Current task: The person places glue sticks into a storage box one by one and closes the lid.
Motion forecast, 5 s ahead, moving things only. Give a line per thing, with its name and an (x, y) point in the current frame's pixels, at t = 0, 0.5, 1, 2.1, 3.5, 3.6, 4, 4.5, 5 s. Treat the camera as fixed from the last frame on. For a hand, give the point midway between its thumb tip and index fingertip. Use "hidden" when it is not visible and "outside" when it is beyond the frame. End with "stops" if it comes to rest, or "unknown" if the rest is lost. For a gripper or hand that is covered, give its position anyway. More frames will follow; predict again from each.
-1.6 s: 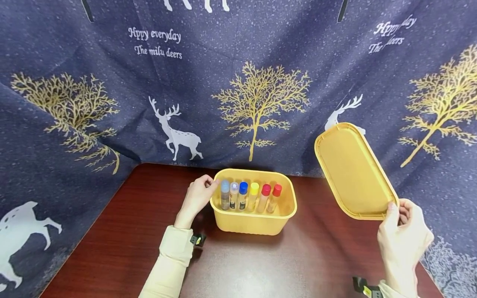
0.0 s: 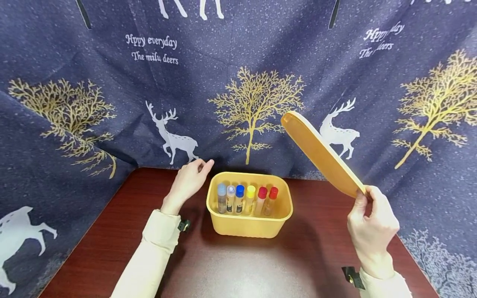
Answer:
yellow plastic lid: (323, 156) (308, 157) (292, 163) (271, 168) (261, 163) (259, 164) (258, 163) (255, 171) (253, 181)
left hand: (209, 167) (229, 147) (237, 134) (241, 142) (226, 142) (226, 142) (223, 143) (222, 154) (218, 168)
right hand: (365, 189) (351, 190) (338, 192) (312, 201) (312, 158) (308, 159) (298, 166) (295, 172) (294, 181)

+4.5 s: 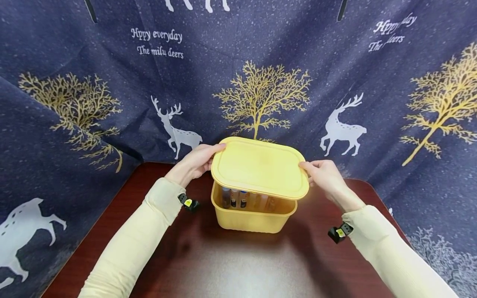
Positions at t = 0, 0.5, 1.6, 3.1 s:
yellow plastic lid: (260, 167) (258, 177) (255, 187) hidden
left hand: (226, 149) (223, 163) (216, 175) unknown
right hand: (300, 168) (299, 177) (295, 186) unknown

